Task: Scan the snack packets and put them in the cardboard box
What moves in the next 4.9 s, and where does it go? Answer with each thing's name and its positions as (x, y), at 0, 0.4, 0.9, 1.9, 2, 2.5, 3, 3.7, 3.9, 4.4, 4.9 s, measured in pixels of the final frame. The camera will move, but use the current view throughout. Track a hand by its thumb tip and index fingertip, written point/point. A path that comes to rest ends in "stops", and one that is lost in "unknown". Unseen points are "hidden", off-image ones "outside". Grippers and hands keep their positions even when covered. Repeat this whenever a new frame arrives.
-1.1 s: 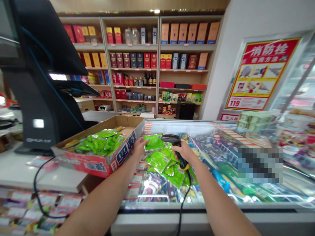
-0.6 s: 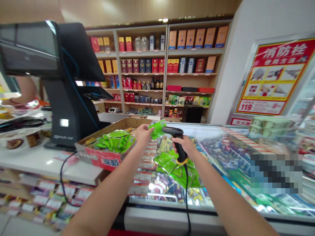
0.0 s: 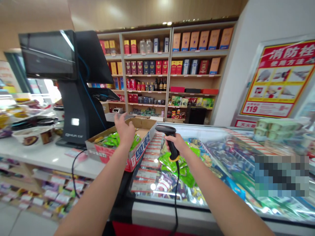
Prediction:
black and yellow barcode scanner: (170, 139) (192, 143) (194, 145) (190, 149) (190, 149) (190, 149) (187, 147) (169, 139) (201, 149) (194, 145) (188, 143)
green snack packet: hidden hidden (168, 162) (165, 142) (165, 142) (166, 142) (164, 135) hidden hidden hidden hidden
left hand: (131, 122)/(128, 114) (176, 148)/(172, 147) (166, 156)/(163, 150) (166, 143)/(159, 140) (166, 144)/(160, 141) (167, 143)/(160, 140) (163, 136)/(159, 134) (149, 133)/(148, 123) (185, 178)/(182, 149) (176, 155)/(172, 143) (172, 149)/(170, 148)
right hand: (165, 138)/(166, 140) (187, 141)/(187, 142) (188, 143)/(189, 147) (184, 148)/(187, 151) (184, 148)/(187, 151) (184, 149)/(186, 151) (181, 145)/(182, 147) (165, 138)/(165, 140) (197, 145)/(194, 146) unknown

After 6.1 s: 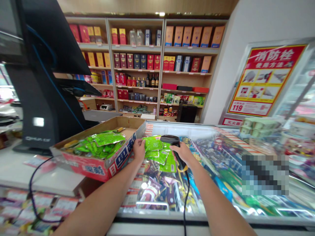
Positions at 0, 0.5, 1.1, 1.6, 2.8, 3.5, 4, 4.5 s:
black and yellow barcode scanner: (175, 147) (172, 144) (158, 141) (177, 148) (176, 149) (171, 146) (155, 141) (177, 149)
green snack packet: (153, 144) (151, 136) hidden hidden hidden hidden hidden hidden
green snack packet: hidden hidden hidden (158, 152) (152, 140) (150, 129) hidden hidden
left hand: (144, 140)/(143, 140) (141, 134)/(140, 134) (117, 124)/(119, 117) (154, 145)/(152, 142) (149, 141)/(146, 140) (143, 131)/(141, 125) (116, 124)/(102, 115) unknown
right hand: (169, 147)/(173, 151) (166, 142)/(168, 146) (150, 139)/(153, 142) (172, 144)/(174, 149) (170, 147)/(173, 152) (165, 143)/(167, 148) (148, 139)/(151, 142) (172, 145)/(173, 149)

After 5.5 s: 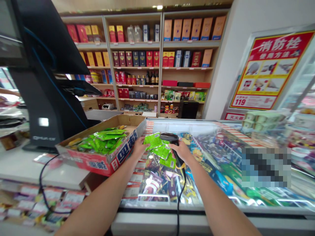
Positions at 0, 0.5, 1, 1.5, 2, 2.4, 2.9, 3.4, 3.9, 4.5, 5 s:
black and yellow barcode scanner: (174, 146) (174, 147) (163, 135) (150, 137) (178, 143) (179, 146) (178, 147) (176, 147) (156, 136) (172, 137) (182, 143)
green snack packet: (153, 141) (153, 141) (142, 123) hidden hidden hidden hidden hidden hidden hidden hidden
green snack packet: hidden hidden hidden hidden (163, 150) (157, 145) (155, 140) (154, 140) (126, 119) hidden hidden
left hand: (154, 144)/(147, 139) (153, 144)/(148, 139) (141, 129)/(136, 121) (117, 130)/(116, 117) (160, 152)/(157, 141) (155, 148)/(153, 142) (154, 141)/(151, 139) (153, 141)/(151, 139) (120, 122)/(120, 118) (154, 136)/(152, 132) unknown
right hand: (169, 145)/(171, 148) (168, 146)/(172, 149) (156, 134)/(158, 138) (143, 135)/(146, 139) (172, 140)/(174, 143) (174, 143)/(176, 148) (172, 145)/(175, 149) (171, 146)/(174, 150) (150, 134)/(152, 137) (167, 134)/(168, 137) (176, 140)/(179, 145)

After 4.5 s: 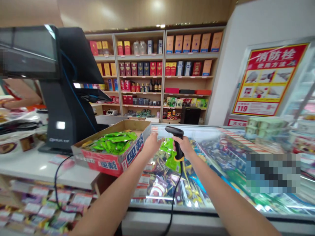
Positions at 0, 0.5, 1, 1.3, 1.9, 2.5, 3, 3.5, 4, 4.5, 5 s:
black and yellow barcode scanner: (177, 141) (186, 147) (183, 149) (178, 153) (186, 148) (186, 149) (169, 142) (160, 143) (188, 148) (185, 150) (186, 151)
green snack packet: hidden hidden hidden (165, 151) (161, 142) (162, 142) (146, 125) hidden hidden hidden hidden
green snack packet: hidden hidden (176, 153) (176, 153) (176, 153) (176, 153) (176, 153) (172, 153) (170, 153) (166, 146) (165, 146)
right hand: (172, 138)/(174, 141) (181, 143)/(184, 148) (180, 143)/(180, 147) (174, 148)/(174, 153) (180, 145)/(182, 149) (180, 146)/(183, 151) (162, 139)/(164, 142) (155, 139)/(157, 142) (183, 144)/(184, 147) (179, 148)/(183, 151) (180, 149)/(182, 152)

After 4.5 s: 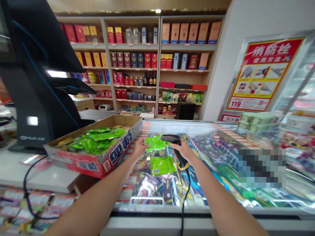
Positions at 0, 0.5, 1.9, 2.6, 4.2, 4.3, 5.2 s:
black and yellow barcode scanner: (176, 147) (177, 148) (158, 138) (176, 148) (150, 137) (143, 136) (184, 143)
green snack packet: (163, 165) (163, 165) (163, 165) (156, 150) (127, 119) hidden hidden
left hand: (153, 144)/(149, 142) (153, 144)/(149, 142) (137, 135)/(141, 133) (153, 149)/(151, 147) (124, 122)/(124, 121) unknown
right hand: (170, 145)/(173, 148) (170, 146)/(173, 149) (152, 135)/(154, 138) (170, 145)/(173, 149) (143, 135)/(146, 138) (137, 135)/(140, 138) (179, 140)/(181, 145)

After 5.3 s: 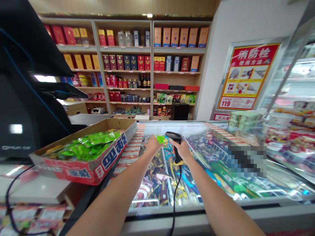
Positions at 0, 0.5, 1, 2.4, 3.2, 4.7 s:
black and yellow barcode scanner: (176, 144) (173, 146) (172, 148) (143, 139) (167, 154) (163, 156)
green snack packet: (160, 140) (153, 145) (150, 144) hidden hidden hidden
left hand: (162, 143)/(155, 136) (152, 140)/(149, 142) (147, 141)/(145, 142) unknown
right hand: (171, 141)/(174, 146) (167, 143)/(171, 149) (166, 146)/(170, 151) (136, 138)/(139, 141) (162, 148)/(163, 152) (157, 153)/(157, 153)

